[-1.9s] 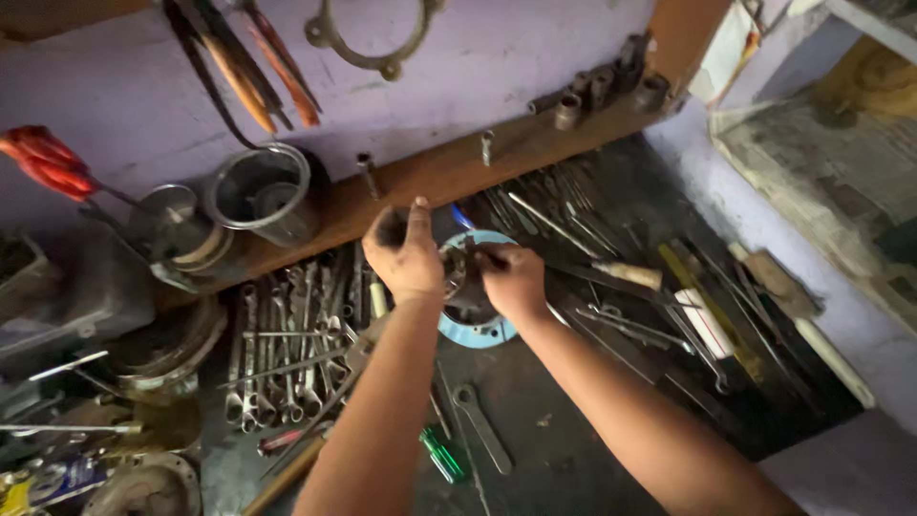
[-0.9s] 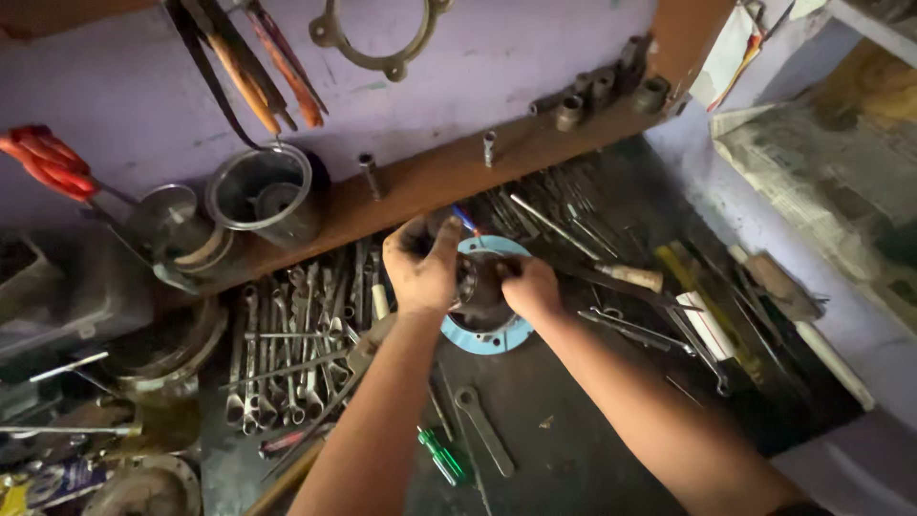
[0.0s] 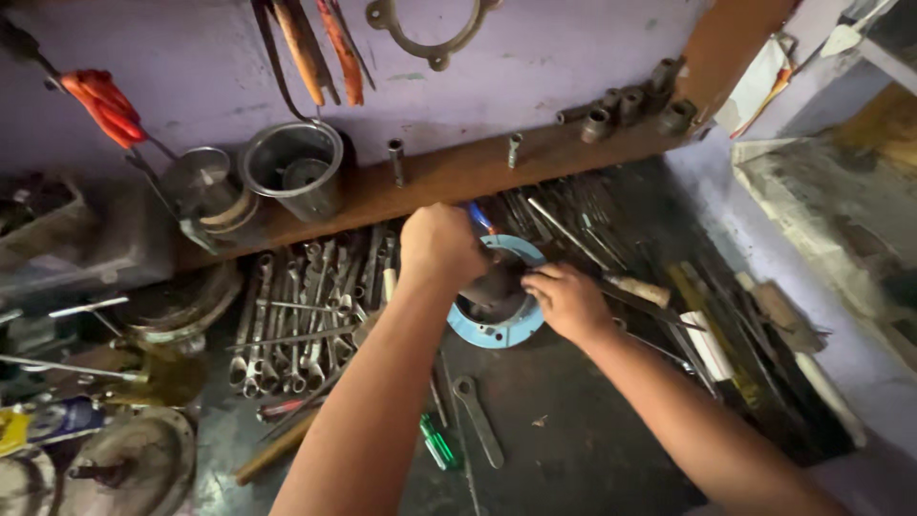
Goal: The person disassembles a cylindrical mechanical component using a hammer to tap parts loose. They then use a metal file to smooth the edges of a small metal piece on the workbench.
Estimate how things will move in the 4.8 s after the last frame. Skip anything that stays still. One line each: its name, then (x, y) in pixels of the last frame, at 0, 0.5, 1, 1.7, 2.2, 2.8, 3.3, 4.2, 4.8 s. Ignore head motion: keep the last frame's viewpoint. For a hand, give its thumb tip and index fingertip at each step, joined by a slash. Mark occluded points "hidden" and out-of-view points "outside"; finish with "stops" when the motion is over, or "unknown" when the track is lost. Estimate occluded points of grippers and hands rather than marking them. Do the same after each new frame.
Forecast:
metal motor rotor with light blue flange: (487, 285) (501, 287) (507, 288) (510, 284) (447, 292) (404, 334) (416, 329) (395, 348) (386, 351)
left hand: (496, 260)/(463, 243) (499, 270)/(475, 256) (508, 290)/(478, 269) (521, 268)/(475, 260) (457, 270)/(411, 238) (413, 267)/(401, 242) (433, 279)/(405, 255) (332, 434)/(307, 402) (365, 412)/(328, 381)
right hand: (544, 293)/(530, 282) (539, 300)/(528, 296) (535, 310)/(526, 302) (555, 294)/(572, 281) (475, 318)/(495, 273) (495, 341)/(489, 313) (494, 366)/(461, 325) (453, 344)/(447, 317) (467, 374)/(451, 316)

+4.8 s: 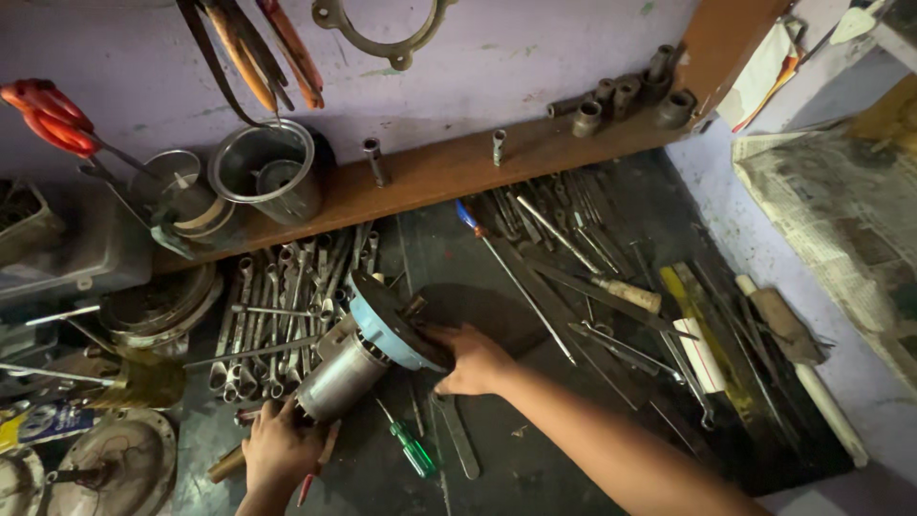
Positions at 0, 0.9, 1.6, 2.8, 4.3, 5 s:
metal motor rotor with light blue flange: (355, 361) (370, 350) (358, 368) (360, 368) (454, 291) (456, 284)
left hand: (334, 423)/(298, 391) (327, 331)/(301, 322) (322, 347)/(333, 335) (311, 433)/(305, 394) (407, 239)/(399, 235) (434, 227)/(399, 241)
right hand: (437, 386)/(421, 326) (438, 372)/(434, 335) (420, 370)/(419, 368) (372, 331)/(384, 301) (479, 405)/(468, 387) (336, 401)/(323, 395)

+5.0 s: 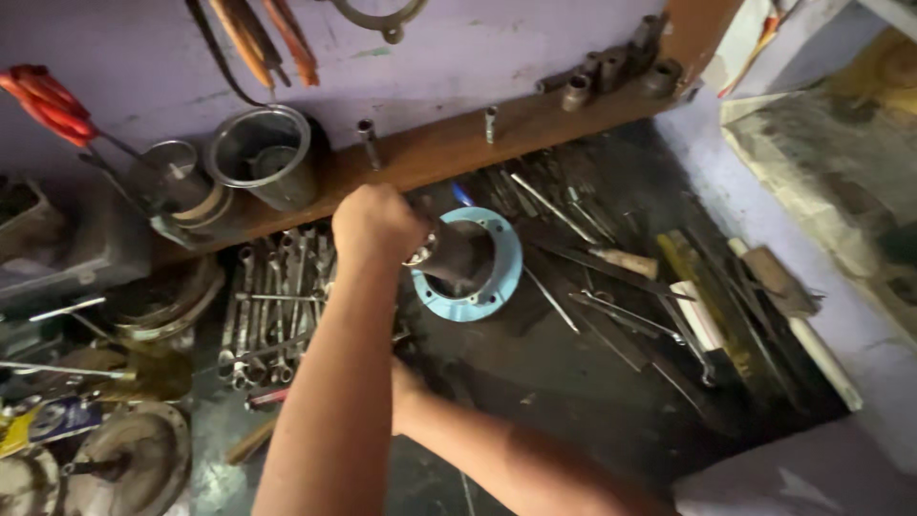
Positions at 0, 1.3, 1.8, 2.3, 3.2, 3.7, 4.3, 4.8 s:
small hammer with wooden handle: (258, 434) hidden (508, 313) (481, 329) (532, 305) (532, 296) (540, 278) (525, 289)
left hand: (428, 203)/(395, 220) (429, 205)/(399, 212) (434, 215)/(393, 214) (428, 228)/(400, 220) (411, 216)/(399, 212) (414, 224)/(401, 205) stops
right hand: (341, 385)/(328, 381) (389, 409)/(379, 396) (515, 319)/(505, 302) (487, 338)/(489, 299) (537, 316)/(555, 303) (540, 302)/(553, 288) (547, 291)/(555, 302) (531, 302)/(549, 303)

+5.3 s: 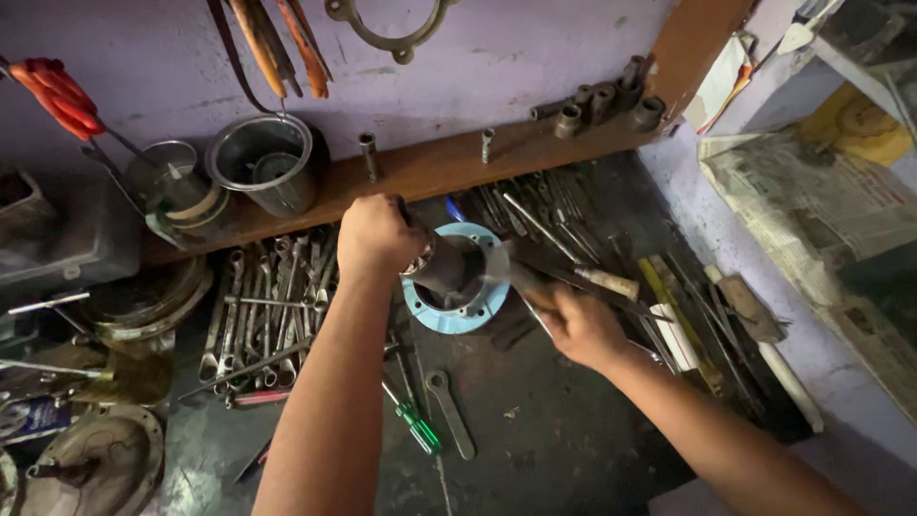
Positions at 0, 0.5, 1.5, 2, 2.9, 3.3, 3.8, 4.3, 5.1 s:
small hammer with wooden handle: (527, 285) (589, 296) (584, 265) (518, 285) (522, 291) (572, 257) (575, 264) stops
left hand: (416, 229)/(402, 224) (419, 230)/(402, 222) (422, 226)/(406, 211) (421, 229)/(404, 221) (426, 229)/(407, 210) (425, 225)/(403, 218) (424, 224)/(410, 202) (429, 225)/(417, 205) (420, 224)/(405, 202)
right hand: (537, 311)/(550, 300) (561, 328)/(561, 320) (578, 302)/(573, 303) (531, 315)/(536, 317) (533, 297)/(547, 306) (566, 289)/(562, 263) (520, 296)/(522, 280) (485, 306)/(478, 302) (489, 289)/(472, 276)

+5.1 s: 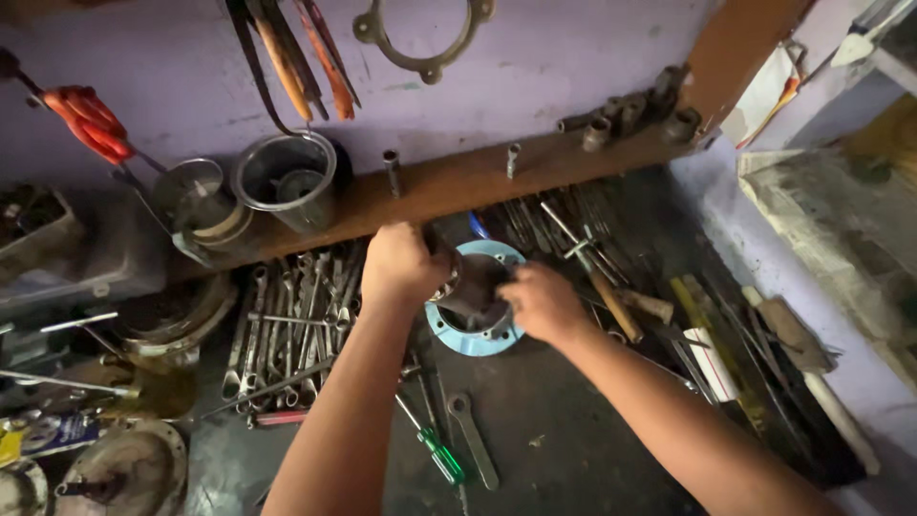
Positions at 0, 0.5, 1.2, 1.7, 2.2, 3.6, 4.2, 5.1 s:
left hand: (446, 244)/(430, 221) (441, 243)/(425, 231) (452, 257)/(439, 219) (449, 234)/(435, 231) (438, 205)/(433, 210) (441, 254)/(442, 241) (445, 260)/(436, 237) (464, 262)/(441, 255)
right hand: (513, 305)/(496, 292) (500, 309)/(490, 301) (520, 287)/(509, 276) (520, 303)/(507, 290) (478, 254)/(477, 248) (484, 279)/(483, 250) (466, 311)/(464, 245) (489, 263)/(482, 252)

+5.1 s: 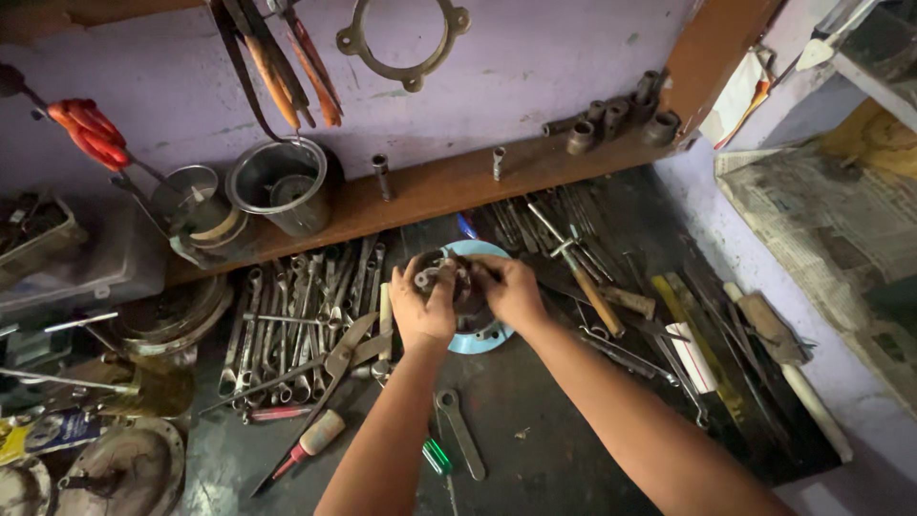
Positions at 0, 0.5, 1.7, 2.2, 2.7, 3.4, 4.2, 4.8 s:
metal motor rotor with light blue flange: (458, 292) (450, 292) (445, 290) stops
left hand: (451, 267)/(430, 262) (421, 250)/(388, 247) (429, 263)/(402, 286) (425, 261)/(398, 289) (418, 253)/(381, 251) (445, 274)/(412, 276) (449, 277)/(408, 277) (442, 266)/(407, 276)
right hand: (476, 269)/(470, 258) (460, 267)/(449, 257) (466, 293)/(461, 268) (465, 290)/(456, 268) (455, 290)/(458, 273) (456, 294)/(449, 256) (463, 301)/(457, 272) (498, 266)/(501, 264)

